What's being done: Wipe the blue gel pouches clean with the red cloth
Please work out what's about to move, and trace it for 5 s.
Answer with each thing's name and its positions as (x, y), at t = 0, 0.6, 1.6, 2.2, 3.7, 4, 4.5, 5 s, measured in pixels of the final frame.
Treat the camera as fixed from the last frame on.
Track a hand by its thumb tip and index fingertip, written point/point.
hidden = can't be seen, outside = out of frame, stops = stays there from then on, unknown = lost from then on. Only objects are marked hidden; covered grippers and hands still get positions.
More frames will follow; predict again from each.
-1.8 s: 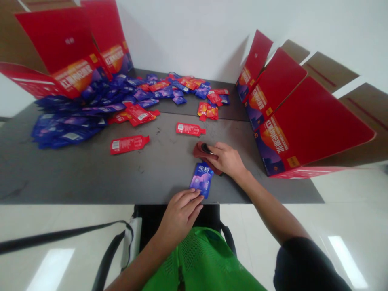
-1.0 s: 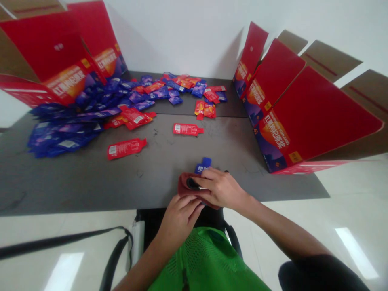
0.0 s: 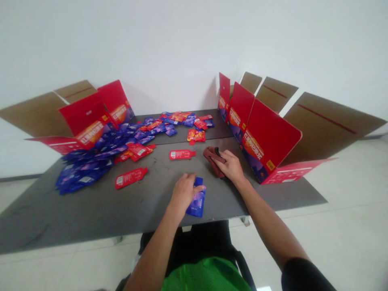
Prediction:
dark red cloth: (213, 159) (213, 161) (194, 193) (202, 174) (201, 174) (191, 198) (204, 173) (219, 161)
blue gel pouch: (197, 200) (200, 185) (199, 206) (201, 198) (201, 197) (202, 192) (202, 196) (205, 194)
left hand: (203, 187)/(197, 175) (205, 184)/(208, 182) (197, 226)/(204, 219) (198, 225)/(203, 218) (198, 225)/(203, 218) (198, 224)/(203, 218) (198, 225)/(204, 219) (214, 210)/(201, 190)
right hand: (214, 159)/(213, 153) (214, 160)/(212, 155) (196, 195)/(194, 186) (202, 180)/(203, 174) (201, 178)/(202, 171) (194, 202)/(191, 192) (204, 175)/(204, 167) (221, 162)/(222, 155)

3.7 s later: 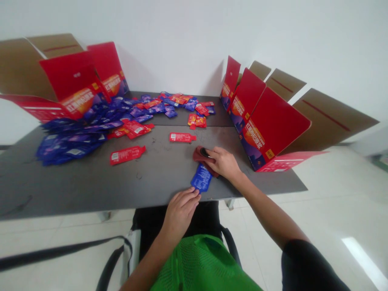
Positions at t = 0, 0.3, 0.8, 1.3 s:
dark red cloth: (203, 157) (192, 178) (204, 156) (220, 147)
left hand: (197, 202)/(203, 197) (197, 202)/(202, 197) (197, 203)/(203, 198) (213, 190)/(202, 172)
right hand: (203, 161)/(204, 154) (194, 182)/(192, 173) (205, 158)/(205, 151) (223, 148)/(224, 141)

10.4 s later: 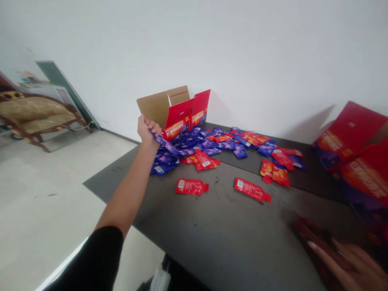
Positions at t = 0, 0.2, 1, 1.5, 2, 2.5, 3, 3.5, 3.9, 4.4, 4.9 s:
dark red cloth: hidden (318, 247) (313, 239) stops
blue gel pouch: (165, 144) (166, 149) (219, 183) (169, 151) hidden hidden hidden hidden hidden hidden hidden
left hand: (143, 111)/(147, 124) (146, 118)/(148, 128) (215, 167)/(216, 164) (167, 150)/(166, 151) (158, 139)/(163, 138) (164, 140)/(166, 139) (162, 143)/(163, 140) (139, 145)/(140, 139) (151, 143)/(150, 141) (141, 146)/(145, 140) (176, 167)/(177, 163)

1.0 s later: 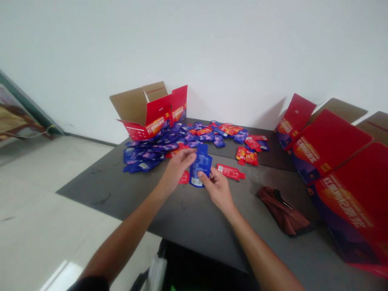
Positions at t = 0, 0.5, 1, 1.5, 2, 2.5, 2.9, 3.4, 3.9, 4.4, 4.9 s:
dark red cloth: (284, 212) (284, 212) (284, 212) (284, 212) (284, 212) (284, 212) (284, 212) (284, 212) (284, 212) (277, 205) (278, 206)
blue gel pouch: (200, 167) (152, 144) hidden hidden hidden hidden hidden hidden hidden hidden hidden
left hand: (195, 152)/(197, 151) (150, 143)/(150, 145) (139, 136)/(144, 134) (146, 137)/(149, 136) (145, 140)/(145, 137) (119, 144)/(119, 138) (133, 142)/(131, 139) (122, 146)/(125, 140) (161, 159)/(162, 156) (198, 180)/(197, 180) (221, 150)/(220, 145)
right hand: (199, 173)/(197, 170) (196, 184)/(202, 171) (198, 182)/(198, 173) (194, 185)/(191, 181) (193, 186)/(189, 183) (194, 186)/(188, 184) (194, 185)/(188, 186) (193, 185)/(188, 188) (215, 193)/(218, 177) (272, 210)/(277, 196) (277, 209)/(275, 198)

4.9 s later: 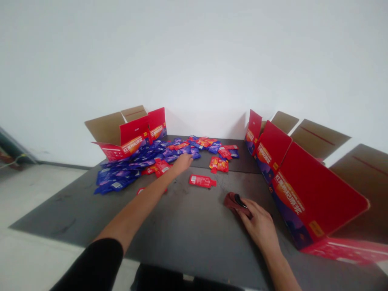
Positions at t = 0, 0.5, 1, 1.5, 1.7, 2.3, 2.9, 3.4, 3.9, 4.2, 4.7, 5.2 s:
dark red cloth: (236, 205) (236, 203) (236, 203) (239, 203) (241, 204) (240, 205) (213, 219) (209, 226) (208, 232) (214, 211) (213, 209) (210, 222)
blue gel pouch: (195, 154) (196, 155) (194, 151) (208, 196) (217, 232) (217, 242) (216, 246) (216, 251) (216, 252) (216, 244) (216, 244) (215, 249)
left hand: (194, 161)/(193, 157) (199, 158)/(197, 154) (199, 161)/(198, 156) (204, 197)/(206, 198) (210, 243)/(219, 239) (215, 289)/(223, 272) (214, 282)/(221, 274) stops
right hand: (239, 209)/(239, 199) (240, 207)/(238, 198) (241, 206)/(238, 198) (243, 205)/(241, 196) (244, 206)/(244, 198) (243, 207)/(243, 198) (217, 223)/(215, 211) (212, 231)/(210, 218) (211, 237)/(209, 224) (214, 218)/(214, 206) (214, 212)/(215, 202) (211, 229)/(211, 216)

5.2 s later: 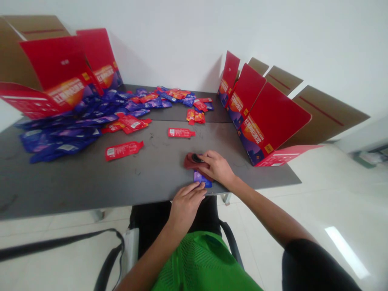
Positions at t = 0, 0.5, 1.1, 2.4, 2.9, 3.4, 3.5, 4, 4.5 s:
dark red cloth: (195, 162) (193, 174) (223, 147) (221, 149) (195, 163) (191, 170) (196, 156) (197, 152) (193, 158)
blue gel pouch: (202, 178) (201, 162) (204, 173) (199, 174) (197, 179) (196, 183) (197, 176) stops
left hand: (203, 196)/(208, 191) (203, 195)/(208, 192) (206, 163)/(199, 157) (199, 205)/(202, 191) (195, 201)/(203, 194) stops
right hand: (197, 167)/(195, 158) (197, 174)/(194, 165) (226, 148)/(225, 142) (223, 147)/(224, 141) (198, 167)/(196, 159) (195, 172)/(191, 164) (198, 161)/(196, 153) (198, 158)/(196, 150) (196, 162)/(194, 154)

